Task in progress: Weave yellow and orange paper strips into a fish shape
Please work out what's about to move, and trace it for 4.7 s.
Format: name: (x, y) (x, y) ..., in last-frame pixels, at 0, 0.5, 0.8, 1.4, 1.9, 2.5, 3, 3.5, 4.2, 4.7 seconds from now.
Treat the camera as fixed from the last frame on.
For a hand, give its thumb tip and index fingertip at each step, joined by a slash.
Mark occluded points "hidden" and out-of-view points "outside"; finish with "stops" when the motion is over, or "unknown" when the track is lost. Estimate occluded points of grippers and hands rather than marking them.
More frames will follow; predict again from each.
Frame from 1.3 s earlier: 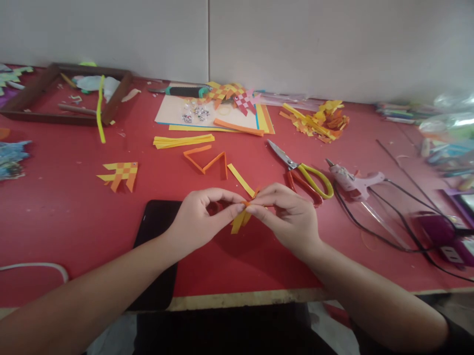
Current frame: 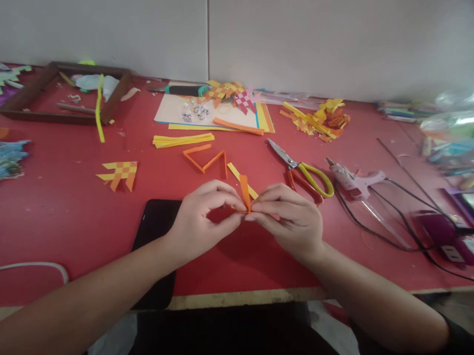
orange paper strip: (247, 200) (256, 204) (258, 202) (248, 211) (243, 197) (255, 208) (255, 208) (246, 197) (252, 205) (247, 208)
folded yellow paper strip: hidden hidden hidden (247, 197) (247, 196) (246, 194) (244, 194) (246, 226) (245, 227) (251, 233)
folded yellow paper strip: (242, 213) (243, 204) (244, 198) (239, 199) (238, 199) (237, 200) (236, 199) (239, 215) (237, 227) (243, 234)
left hand: (241, 213)/(243, 213) (240, 212)/(244, 213) (245, 217)/(245, 208) (243, 212)/(238, 192) (230, 208)/(235, 190) (241, 209)/(239, 194) (243, 209)/(239, 193) (237, 204)/(237, 199) (242, 207)/(237, 212) (245, 211)/(239, 215)
right hand: (247, 214)/(248, 213) (260, 212)/(255, 212) (259, 210)/(254, 216) (254, 214)/(250, 220) (254, 210)/(252, 216) (254, 213)/(253, 221) (253, 213)/(252, 221) (254, 208)/(259, 209) (245, 208)/(248, 208) (249, 202)/(251, 203)

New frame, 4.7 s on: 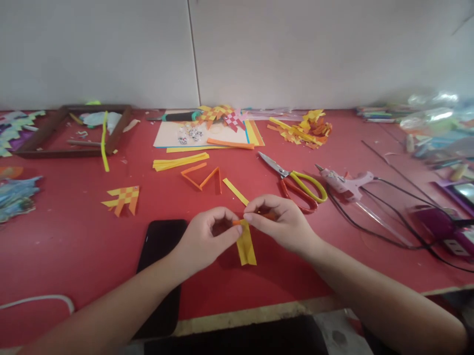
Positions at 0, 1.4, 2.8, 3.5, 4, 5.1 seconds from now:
orange paper strip: (244, 220) (252, 215) (254, 215) (247, 211) (247, 212) (252, 205)
folded yellow paper strip: (250, 245) (246, 242) (250, 241) (245, 236) (245, 236) (243, 222)
folded yellow paper strip: (242, 247) (239, 243) (241, 243) (237, 239) (237, 239) (237, 225)
left hand: (242, 223)/(237, 227) (238, 220)/(235, 228) (240, 222)/(238, 228) (234, 216)/(231, 222) (235, 216)/(232, 222) (233, 213)/(232, 218)
right hand: (245, 214)/(247, 215) (242, 220)/(246, 213) (244, 220)/(250, 214) (256, 205)/(250, 202) (262, 209)/(252, 202) (253, 208)/(251, 206)

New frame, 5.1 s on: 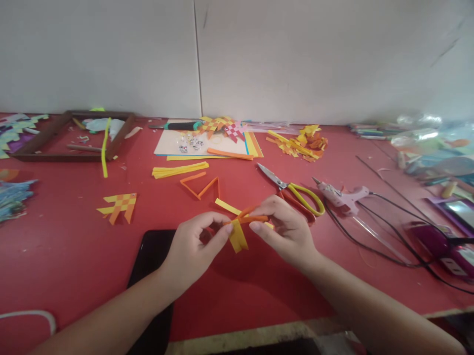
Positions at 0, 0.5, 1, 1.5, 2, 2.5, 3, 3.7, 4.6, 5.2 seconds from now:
orange paper strip: (250, 218) (243, 220) (248, 221) (252, 224) (252, 228) (253, 226) (249, 227) (246, 223) (251, 227) (247, 228)
folded yellow paper strip: (241, 236) (245, 239) (245, 240) (251, 249) (253, 252) (251, 252) (248, 257) (245, 252) (246, 250) (256, 253)
folded yellow paper strip: (235, 239) (238, 244) (238, 246) (246, 254) (246, 255) (244, 254) (241, 262) (237, 258) (240, 256) (250, 260)
left hand: (231, 226)/(230, 231) (236, 230)/(234, 227) (235, 230)/(233, 220) (236, 231)/(236, 231) (234, 233)/(238, 237) (237, 235)/(233, 225) (238, 234)/(231, 226) (233, 230)/(230, 224) (233, 234)/(233, 227) (229, 239)/(236, 227)
right hand: (252, 222)/(250, 219) (248, 222)/(245, 220) (244, 227)/(242, 227) (244, 231)/(245, 234) (243, 236)/(248, 240) (241, 233)/(243, 238) (246, 226)/(244, 214) (244, 226)/(246, 219) (241, 235)/(245, 223) (248, 229)/(255, 220)

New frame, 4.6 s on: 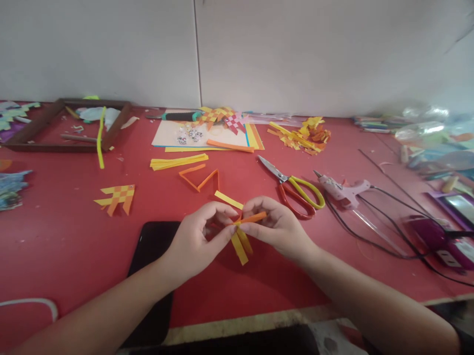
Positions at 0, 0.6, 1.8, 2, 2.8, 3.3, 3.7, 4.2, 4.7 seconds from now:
orange paper strip: (250, 219) (246, 220) (239, 208) (241, 202) (234, 230) (240, 221) (239, 210) stops
folded yellow paper strip: (246, 242) (256, 245) (260, 230) (261, 212) (257, 201) stops
folded yellow paper strip: (239, 248) (250, 251) (241, 236) (244, 233) (256, 223) stops
left hand: (233, 226)/(232, 219) (229, 230)/(236, 219) (231, 215)/(224, 211) (229, 212)/(222, 205) (236, 222)/(231, 214) (234, 224)/(234, 222) (232, 224)/(232, 211) (235, 228)/(228, 220) (233, 225)/(226, 218)
right hand: (241, 227)/(245, 216) (248, 221)/(255, 213) (250, 208)/(258, 197) (259, 197)/(263, 188) (242, 223)/(242, 227) (241, 227)/(242, 231) (242, 225)/(241, 229) (242, 227)/(246, 232) (244, 224)/(249, 229)

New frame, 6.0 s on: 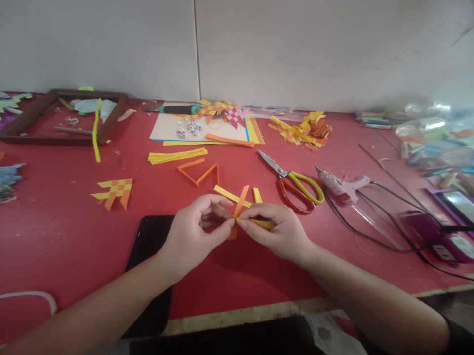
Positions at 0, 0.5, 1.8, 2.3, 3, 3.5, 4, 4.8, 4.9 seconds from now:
orange paper strip: (238, 211) (237, 210) (233, 211) (227, 200) (225, 243) (236, 205) (225, 207) (223, 212) (223, 212)
folded yellow paper strip: (257, 224) (255, 223) (255, 218) (241, 219) (255, 241) stops
left hand: (233, 222)/(230, 209) (234, 222)/(228, 211) (232, 216)/(222, 209) (226, 205)/(216, 197) (233, 219)/(232, 210) (225, 196)/(234, 205) (231, 210)/(221, 195) (236, 220)/(226, 199) (237, 221)/(226, 199)
right hand: (241, 222)/(239, 227) (241, 222)/(242, 227) (245, 216)/(247, 222) (245, 220)/(240, 215) (244, 227)/(234, 227) (258, 213)/(246, 208) (251, 217)/(244, 216) (244, 221)/(240, 225) (244, 221)/(240, 225)

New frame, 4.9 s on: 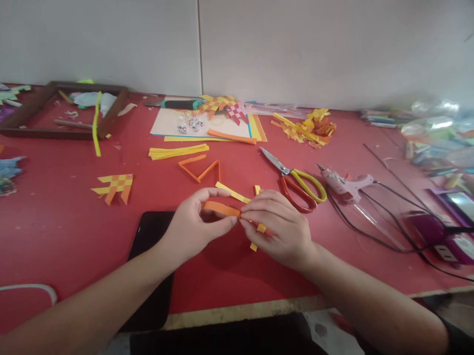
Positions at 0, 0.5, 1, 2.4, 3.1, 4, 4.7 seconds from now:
orange paper strip: (224, 209) (227, 212) (229, 214) (228, 214) (183, 165) (173, 167) (173, 167)
left hand: (238, 218)/(227, 196) (237, 219)/(228, 197) (235, 221)/(227, 200) (241, 226)/(230, 206) (181, 166)/(172, 156) (221, 212)/(233, 201) (235, 239)/(232, 207)
right hand: (246, 218)/(241, 222) (246, 219)/(242, 222) (247, 219)/(243, 224) (249, 224)/(248, 230) (275, 174)/(282, 174) (267, 176)/(272, 183) (255, 189)/(262, 196)

